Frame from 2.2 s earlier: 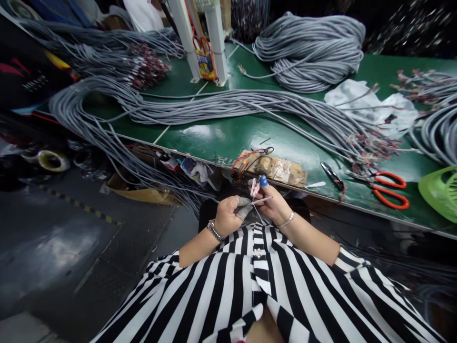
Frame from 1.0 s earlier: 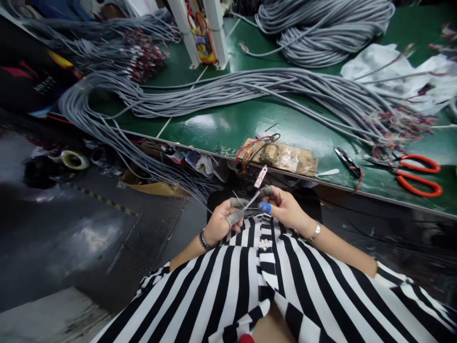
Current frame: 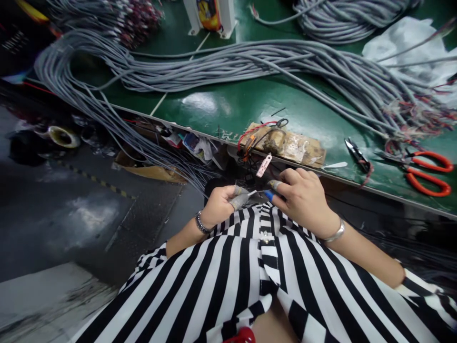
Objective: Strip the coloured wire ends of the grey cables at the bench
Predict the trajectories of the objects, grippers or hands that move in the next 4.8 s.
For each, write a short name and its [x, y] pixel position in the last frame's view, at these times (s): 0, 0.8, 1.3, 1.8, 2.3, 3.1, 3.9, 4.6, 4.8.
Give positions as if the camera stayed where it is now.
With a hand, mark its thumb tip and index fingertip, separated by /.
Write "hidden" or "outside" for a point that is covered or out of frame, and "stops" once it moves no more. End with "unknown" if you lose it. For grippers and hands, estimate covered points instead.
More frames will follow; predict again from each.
grey cable with coloured wire ends: [245, 197] [246, 202] [248, 204] [243, 194] [246, 194] [252, 203] [245, 185] [248, 193] [249, 192]
small black wire snips: [358, 156] [358, 156] [358, 156] [358, 156] [358, 156] [358, 156] [358, 156] [339, 164] [289, 196]
left hand: [250, 198]/[250, 197] [251, 208]/[251, 206] [251, 206]/[250, 206] [249, 196]/[250, 194] [247, 196]/[248, 195] [255, 202]/[254, 202] [243, 189]/[242, 184] [255, 188]/[254, 195] [257, 190]/[251, 194]
right hand: [271, 192]/[278, 191] [258, 196]/[265, 206] [262, 190]/[272, 201] [270, 191]/[272, 194] [271, 197]/[271, 200] [269, 196]/[272, 199] [280, 195]/[279, 199] [341, 169]/[337, 171] [286, 206]/[285, 198]

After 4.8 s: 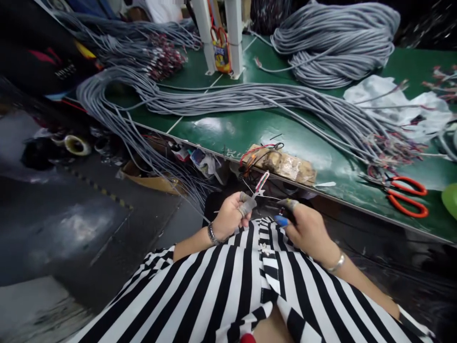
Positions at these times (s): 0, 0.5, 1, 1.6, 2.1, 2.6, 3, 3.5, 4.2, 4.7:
small black wire snips: [283, 209] [268, 205] [283, 202] [270, 195] [272, 196] [269, 202] [266, 208] stops
left hand: [256, 201]/[250, 205] [258, 208]/[250, 212] [258, 206]/[249, 205] [256, 209]/[254, 211] [250, 200]/[249, 206] [253, 203]/[250, 209] [255, 203]/[251, 207] [257, 209]/[251, 214] [256, 210]/[251, 213] [261, 216]/[250, 216]
right hand: [281, 217]/[281, 210] [270, 209]/[272, 211] [269, 207]/[275, 208] [262, 202]/[266, 201] [272, 203]/[269, 200] [269, 205]/[269, 204] [267, 215]/[266, 206] [270, 213]/[266, 210] [268, 214]/[269, 215] [262, 214]/[268, 219]

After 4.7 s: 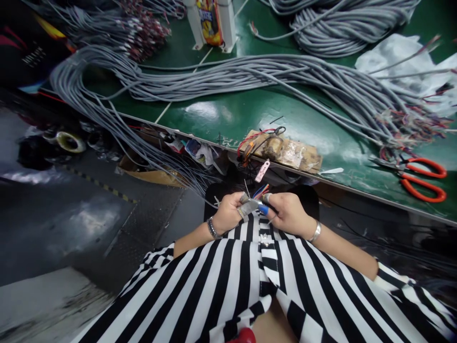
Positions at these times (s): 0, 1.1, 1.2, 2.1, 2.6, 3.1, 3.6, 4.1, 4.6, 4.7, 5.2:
grey cable with coloured wire ends: [249, 204] [241, 190] [237, 186] hidden hidden hidden hidden hidden hidden hidden hidden
grey cable with coloured wire ends: hidden hidden hidden [318, 101] outside [28, 272] [226, 222] [249, 218] [253, 206] [249, 207] [243, 206]
small black wire snips: [266, 204] [345, 157] [341, 156] [344, 154] [346, 155] [340, 158] [348, 165] stops
left hand: [262, 211]/[250, 210] [246, 197]/[250, 188] [247, 192]/[253, 186] [319, 104]/[318, 101] outside/[289, 12] [18, 269]/[93, 247] [233, 221]/[230, 225] [254, 218]/[254, 215] [259, 209]/[255, 210] [255, 208]/[251, 210] [247, 205]/[244, 209]
right hand: [263, 207]/[269, 211] [345, 159]/[349, 155] [342, 160]/[345, 156] [343, 159]/[348, 152] [351, 159]/[350, 157] [348, 158]/[342, 152] [302, 207]/[302, 205] [263, 231]/[259, 218] [273, 217]/[270, 201] [270, 215]/[268, 199] [260, 202]/[258, 199]

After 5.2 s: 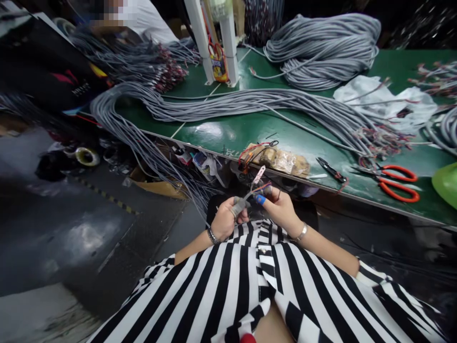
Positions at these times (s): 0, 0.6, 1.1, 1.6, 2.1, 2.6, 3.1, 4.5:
left hand: [245, 201]/[244, 207] [248, 196]/[246, 202] [251, 204]/[247, 204] [246, 202]/[241, 201] [249, 203]/[246, 205] [240, 198]/[238, 203] [243, 207]/[240, 214] [252, 213]/[252, 210]
right hand: [257, 199]/[255, 197] [263, 216]/[255, 214] [260, 207]/[261, 198] [262, 205]/[260, 196] [254, 203]/[254, 205] [261, 210]/[257, 208] [260, 206]/[246, 200] [254, 209]/[258, 214]

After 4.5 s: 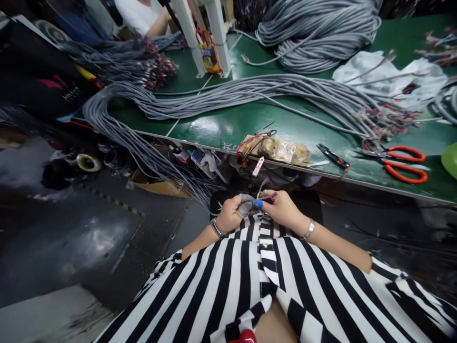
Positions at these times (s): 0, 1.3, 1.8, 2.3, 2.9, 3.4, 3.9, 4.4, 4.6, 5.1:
grey cable with coloured wire ends: [247, 204] [240, 195] [234, 204] [243, 185] [249, 183] [247, 195] [240, 197] [241, 188] [243, 185] [247, 187]
left hand: [253, 206]/[254, 203] [244, 195]/[243, 198] [236, 202]/[239, 204] [247, 183]/[248, 185] [256, 182]/[254, 184] [251, 197]/[251, 200] [241, 194]/[246, 202] [242, 185]/[245, 193] [245, 182]/[246, 190] [249, 185]/[248, 194]
right hand: [255, 202]/[259, 207] [263, 200]/[256, 192] [278, 181]/[276, 184] [261, 158]/[265, 172] [261, 156]/[264, 171] [273, 161]/[267, 174] [269, 170]/[267, 178] [266, 159]/[261, 174] [259, 156]/[260, 170] [264, 156]/[261, 171]

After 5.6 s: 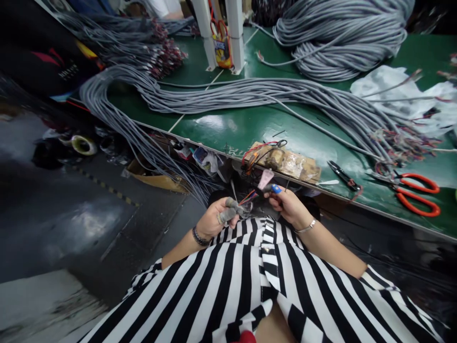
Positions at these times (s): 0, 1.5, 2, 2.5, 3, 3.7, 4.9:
grey cable with coloured wire ends: [233, 211] [246, 190] [250, 191] [250, 192] [253, 193] [241, 213] [248, 191]
left hand: [236, 211]/[236, 211] [248, 192]/[248, 187] [252, 192]/[253, 188] [252, 194]/[252, 190] [254, 195]/[255, 192] [246, 218]/[247, 213] [249, 192]/[249, 187]
right hand: [273, 186]/[269, 193] [267, 176]/[267, 185] [269, 169]/[270, 185] [270, 169]/[269, 186] [270, 170]/[266, 185] [273, 182]/[267, 193] [273, 168]/[265, 186]

